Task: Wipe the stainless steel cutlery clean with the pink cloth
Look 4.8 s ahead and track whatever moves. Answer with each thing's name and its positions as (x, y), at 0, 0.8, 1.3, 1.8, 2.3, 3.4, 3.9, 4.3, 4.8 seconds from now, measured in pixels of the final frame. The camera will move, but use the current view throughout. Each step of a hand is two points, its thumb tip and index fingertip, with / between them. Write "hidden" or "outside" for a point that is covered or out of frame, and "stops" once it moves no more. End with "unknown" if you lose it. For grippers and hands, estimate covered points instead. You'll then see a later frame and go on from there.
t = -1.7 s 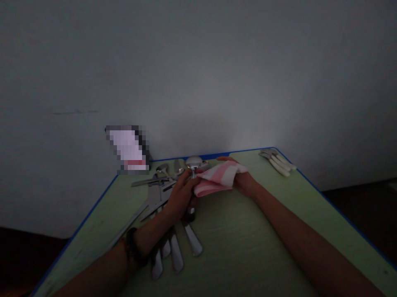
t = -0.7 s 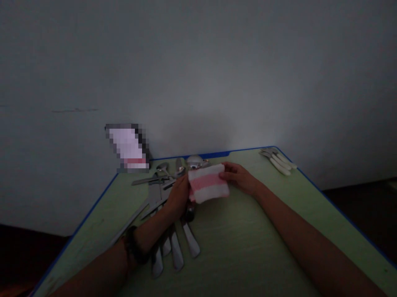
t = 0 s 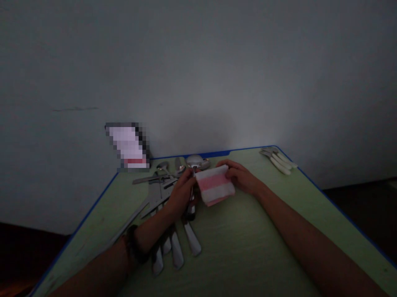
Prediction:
pink and white striped cloth: (215, 185) (231, 171) (221, 172) (220, 177) (224, 173) (232, 158) (227, 168) (227, 168) (225, 165)
stainless steel spoon: (194, 184) (196, 183) (204, 194) (211, 206) (210, 201) (210, 172) (214, 182) stops
left hand: (203, 177)/(202, 177) (200, 174)/(206, 173) (210, 181)/(212, 189) (217, 192)/(212, 204) (216, 194)/(216, 206) (209, 182)/(215, 183) (214, 190)/(217, 192) stops
right hand: (228, 178)/(219, 168) (234, 165)/(229, 162) (227, 167)/(223, 162) (219, 175)/(217, 171) (225, 173)/(220, 167) (244, 152)/(234, 152) (225, 165)/(221, 162) (226, 161)/(219, 167) (226, 161)/(223, 159)

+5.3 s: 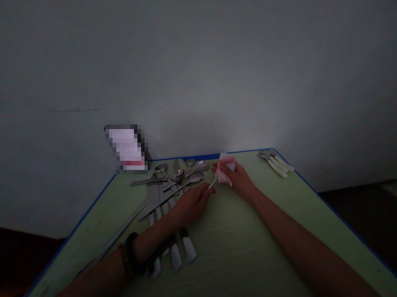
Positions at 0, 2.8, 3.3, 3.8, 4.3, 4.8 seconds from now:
left hand: (212, 191)/(215, 195) (210, 190)/(212, 195) (213, 198)/(217, 198) (214, 198)/(216, 203) (211, 191)/(205, 205) (212, 197)/(207, 204)

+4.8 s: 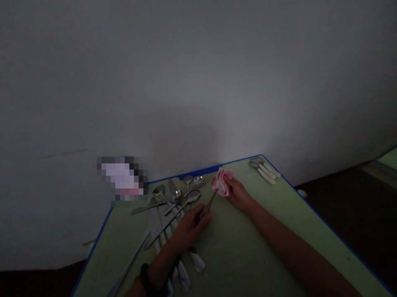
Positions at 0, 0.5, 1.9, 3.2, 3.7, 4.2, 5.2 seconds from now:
left hand: (211, 216)/(207, 222) (207, 215)/(209, 219) (208, 210)/(205, 228) (209, 211)/(202, 231) (213, 222)/(201, 236) (209, 214)/(203, 231) (206, 209)/(207, 197)
right hand: (224, 177)/(219, 177) (225, 176)/(219, 176) (225, 178)/(223, 179) (225, 179)/(219, 181) (228, 178)/(224, 181) (223, 180)/(216, 184) (228, 178)/(223, 177)

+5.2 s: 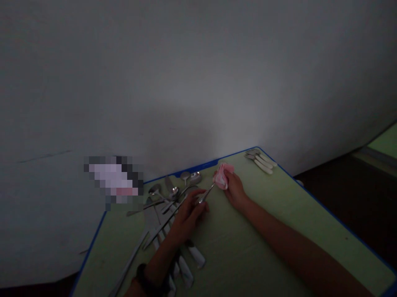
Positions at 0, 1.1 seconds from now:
left hand: (204, 203)/(205, 192) (204, 211)/(202, 217)
right hand: (224, 171)/(220, 171) (232, 164)/(226, 165)

